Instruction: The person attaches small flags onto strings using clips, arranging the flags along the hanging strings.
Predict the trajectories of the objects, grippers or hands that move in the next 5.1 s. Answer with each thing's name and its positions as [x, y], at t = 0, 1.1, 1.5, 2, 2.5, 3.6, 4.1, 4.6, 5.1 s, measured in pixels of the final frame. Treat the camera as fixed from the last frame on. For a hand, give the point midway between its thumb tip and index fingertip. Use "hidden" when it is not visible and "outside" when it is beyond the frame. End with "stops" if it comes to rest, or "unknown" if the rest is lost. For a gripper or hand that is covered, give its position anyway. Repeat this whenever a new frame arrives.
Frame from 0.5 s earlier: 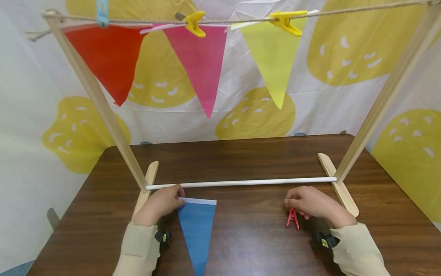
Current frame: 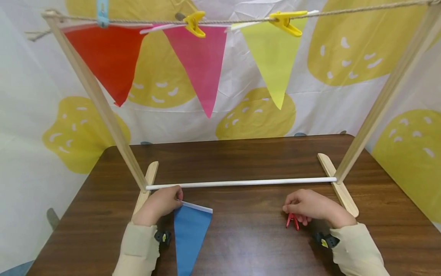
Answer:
blue triangular flag: [190, 232] [180, 234] [186, 234] [205, 227] [212, 218] [209, 219] [210, 218] [211, 222] [204, 227]
red clothespin: [292, 220] [288, 211] [287, 210] [286, 207] [289, 211] [286, 202] [288, 201] stops
right hand: [285, 208] [283, 206] [282, 205] [283, 204] [283, 205] [282, 202] [286, 198] [288, 195] [285, 195]

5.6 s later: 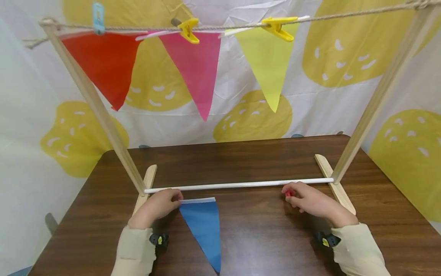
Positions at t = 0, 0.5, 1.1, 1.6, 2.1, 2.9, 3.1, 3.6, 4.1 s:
blue triangular flag: [205, 225] [200, 228] [205, 221] [211, 214] [231, 210] [244, 205] [254, 196] [263, 184] [279, 175]
red clothespin: [289, 195] [287, 192] [283, 197] [286, 197] [291, 187] [297, 170] [299, 162] [314, 154] [319, 148]
left hand: [187, 199] [186, 198] [184, 195] [189, 191] [206, 191] [222, 180] [228, 175] [235, 171] [245, 159]
right hand: [283, 193] [285, 190] [287, 194] [292, 197] [296, 186] [301, 174] [303, 169] [316, 162] [322, 157]

